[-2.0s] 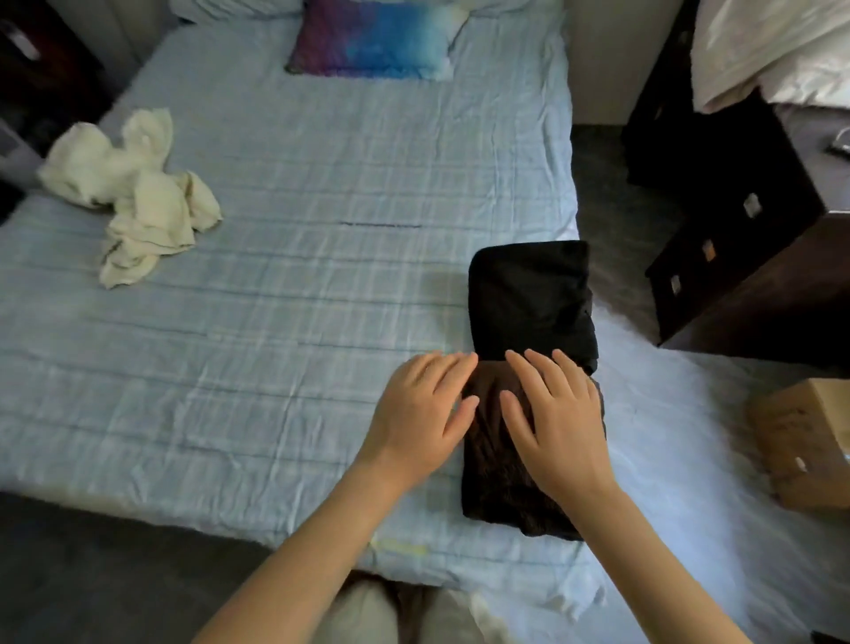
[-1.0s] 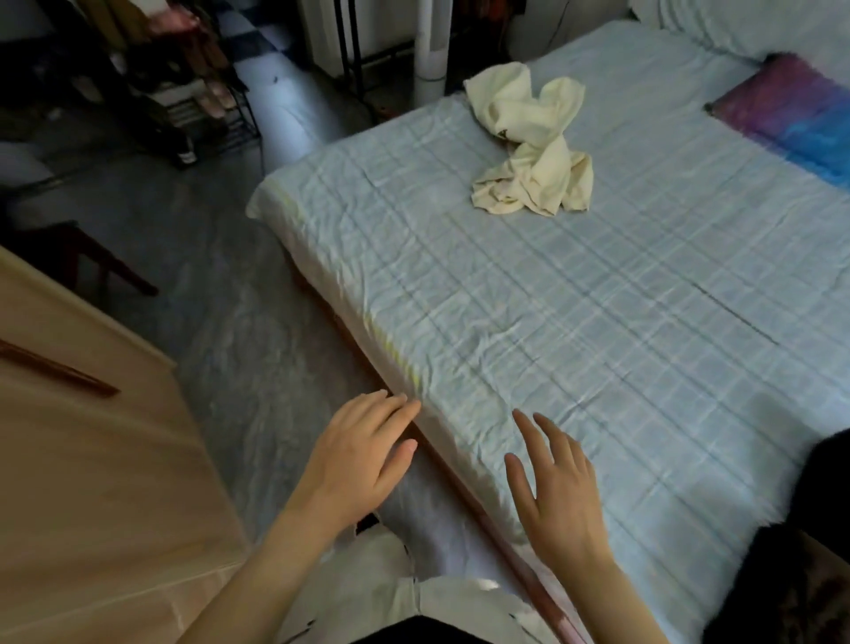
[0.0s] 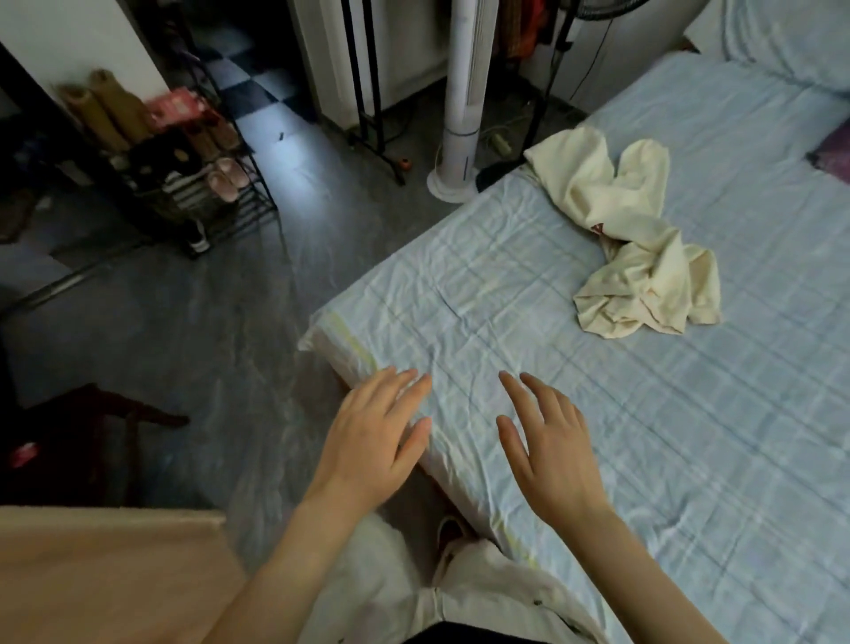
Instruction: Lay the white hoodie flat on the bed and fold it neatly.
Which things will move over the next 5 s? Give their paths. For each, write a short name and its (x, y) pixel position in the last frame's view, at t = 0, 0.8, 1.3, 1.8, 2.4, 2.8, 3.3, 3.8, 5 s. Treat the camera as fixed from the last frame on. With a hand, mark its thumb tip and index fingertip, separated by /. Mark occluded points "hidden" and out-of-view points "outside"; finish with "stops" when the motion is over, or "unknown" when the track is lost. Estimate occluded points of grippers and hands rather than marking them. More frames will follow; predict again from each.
cream white hoodie: (631, 232) (631, 232) (631, 232) (629, 235) (556, 260) (501, 297) (593, 372) (743, 494) (653, 495)
left hand: (425, 417)/(424, 383) (450, 254)/(468, 250) (598, 259)/(602, 253) (610, 299)/(613, 281) (507, 296)/(510, 278) (463, 304)/(471, 278) (628, 452)/(637, 432) outside (648, 439)/(656, 438)
right hand: (504, 413)/(505, 382) (492, 302)/(519, 291) (625, 284)/(646, 276) (610, 309)/(630, 302) (526, 326)/(543, 309) (488, 339)/(515, 328) (686, 468)/(699, 456) outside (735, 541)/(734, 527)

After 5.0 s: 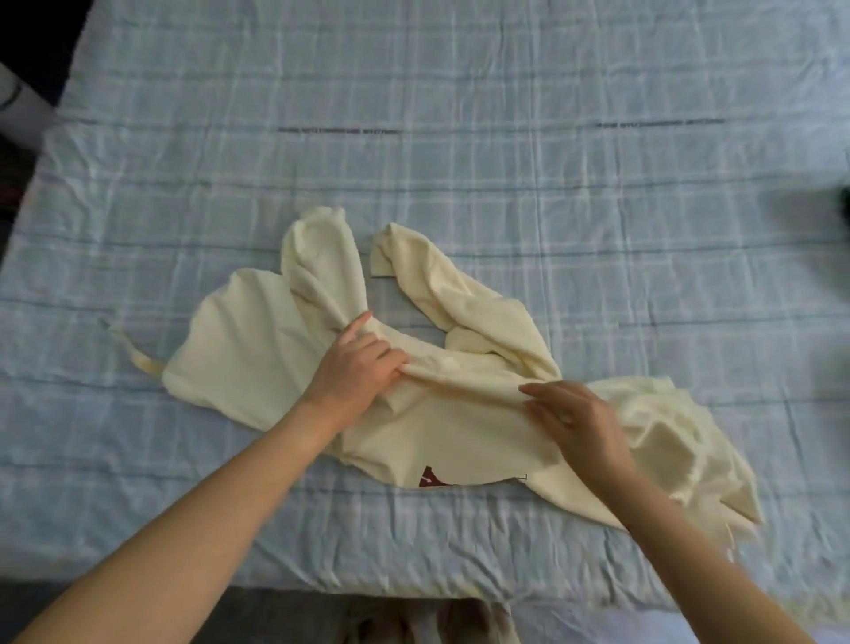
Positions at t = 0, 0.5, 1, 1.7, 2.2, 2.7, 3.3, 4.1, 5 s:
cream white hoodie: (452, 405) (437, 448) (453, 432) (503, 294) (485, 292) (456, 340) (408, 359) (413, 345) (443, 317)
left hand: (390, 367)/(395, 360) (394, 521)/(390, 507) (410, 358)/(394, 357) (436, 247)/(425, 198) (323, 291)/(317, 281) (288, 439)/(233, 432) (193, 482)/(167, 489) (249, 433)/(228, 441) (277, 251)/(266, 241)
right hand: (532, 408)/(523, 392) (491, 537)/(485, 514) (553, 375)/(534, 343) (512, 262)/(519, 219) (482, 391)/(479, 361) (443, 507)/(435, 464) (354, 452)/(355, 417) (375, 369)/(369, 330) (346, 231)/(336, 204)

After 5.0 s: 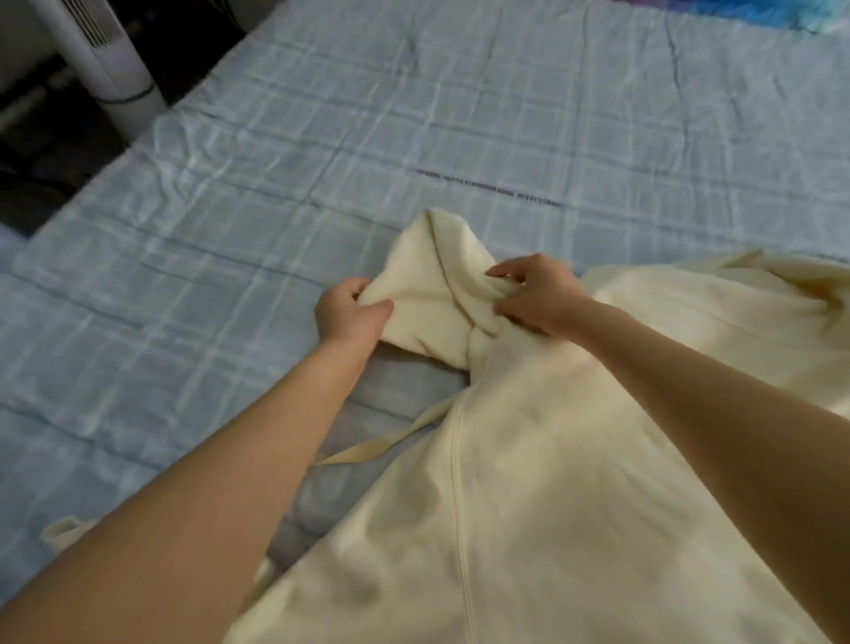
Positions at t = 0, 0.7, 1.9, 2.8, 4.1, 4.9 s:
cream white hoodie: (611, 465) (571, 452) (572, 479) (636, 522) (710, 526) (775, 485)
left hand: (392, 306)/(378, 289) (422, 375)/(407, 396) (456, 527)/(449, 458) outside (742, 456)/(727, 400) (690, 425)/(678, 390)
right hand: (496, 303)/(487, 266) (481, 378)/(479, 336) outside/(704, 607) outside outside (830, 320)/(848, 274)

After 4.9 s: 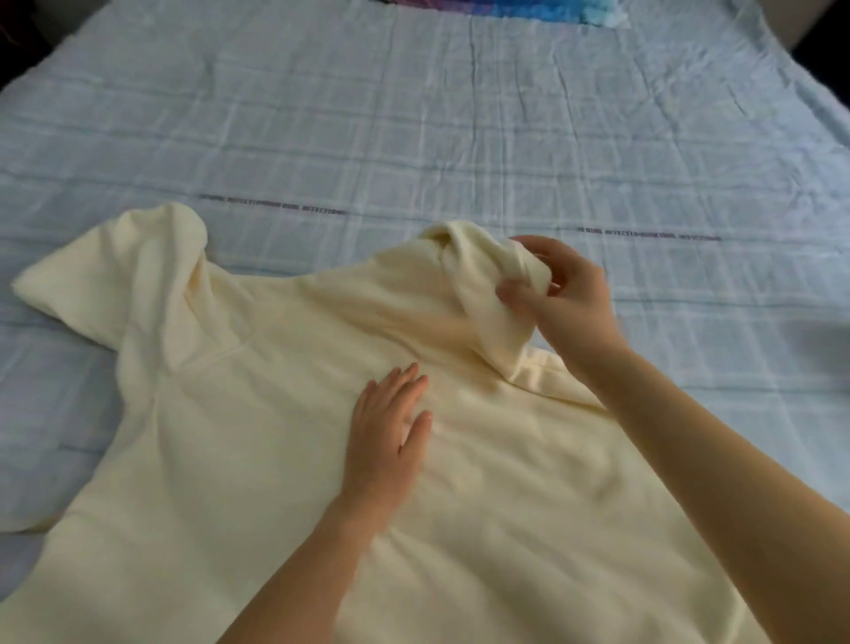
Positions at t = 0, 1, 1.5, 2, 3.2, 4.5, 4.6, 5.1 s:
cream white hoodie: (398, 465) (288, 595) (289, 618) (359, 506) (397, 491) stops
left hand: (423, 410)/(425, 378) (232, 547)/(214, 472) (307, 537)/(313, 451) (421, 333)/(418, 292) (469, 378)/(477, 340) outside outside (683, 620)/(736, 575)
right hand: (504, 294)/(507, 250) (332, 604)/(326, 547) (378, 537)/(368, 562) (503, 338)/(493, 330) (536, 389)/(539, 349) outside outside outside

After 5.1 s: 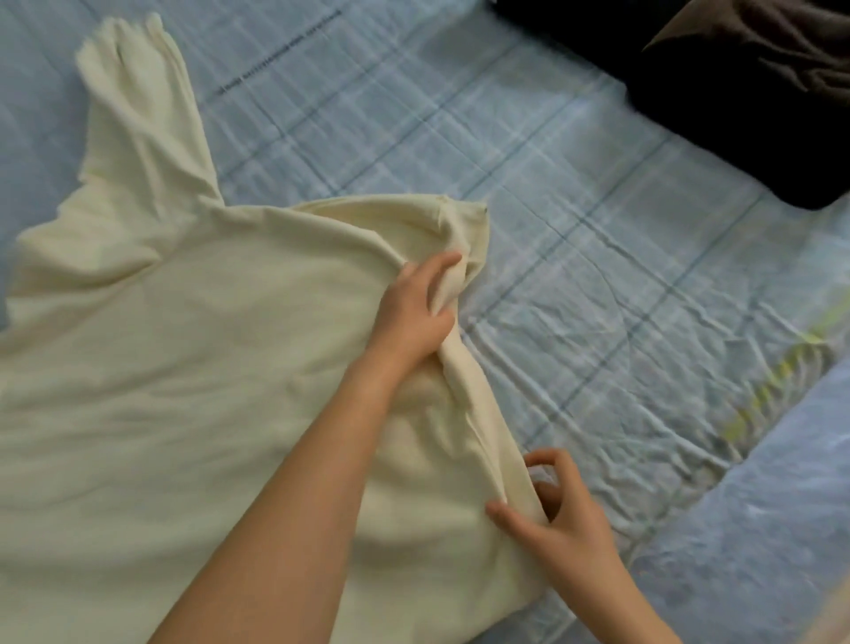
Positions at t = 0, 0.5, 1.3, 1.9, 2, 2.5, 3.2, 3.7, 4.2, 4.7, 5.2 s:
cream white hoodie: (226, 412) (245, 404) (63, 508) (0, 543) (0, 543) (0, 543) outside outside outside (138, 476) (138, 476)
left hand: (443, 312)/(453, 257) (459, 315)/(448, 257) outside (68, 481)/(63, 424) (68, 478)/(63, 422) outside outside outside outside outside outside
right hand: (485, 508)/(515, 470) (492, 508)/(494, 442) outside (127, 553)/(138, 487) (119, 557)/(130, 489) (6, 563)/(14, 499) outside outside (14, 487)/outside outside (29, 507)/(45, 440)

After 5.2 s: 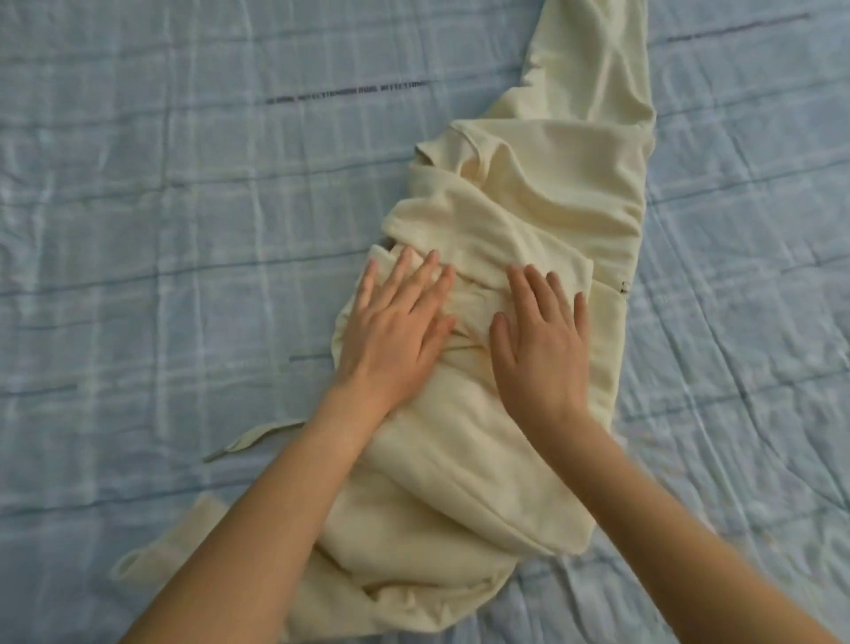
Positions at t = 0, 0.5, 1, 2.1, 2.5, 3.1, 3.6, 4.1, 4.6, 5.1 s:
cream white hoodie: (485, 332) (485, 332) (482, 384) (481, 382) (500, 294) (501, 308) (501, 294) (501, 294) (496, 268) (482, 299)
left hand: (450, 315)/(448, 270) (304, 445)/(307, 397) (225, 635)/(213, 590) outside (434, 374)/(430, 325) (409, 377)/(420, 340) (456, 217)/(465, 192) (506, 166)/(509, 153) (532, 75)/(550, 59) (491, 151)/(514, 116)
right hand: (504, 311)/(518, 266) (433, 477)/(445, 425) outside outside (522, 399)/(571, 342) (511, 431)/(507, 402) (590, 248)/(610, 214) (601, 194)/(607, 156) (633, 99)/(649, 49) (632, 216)/(653, 158)

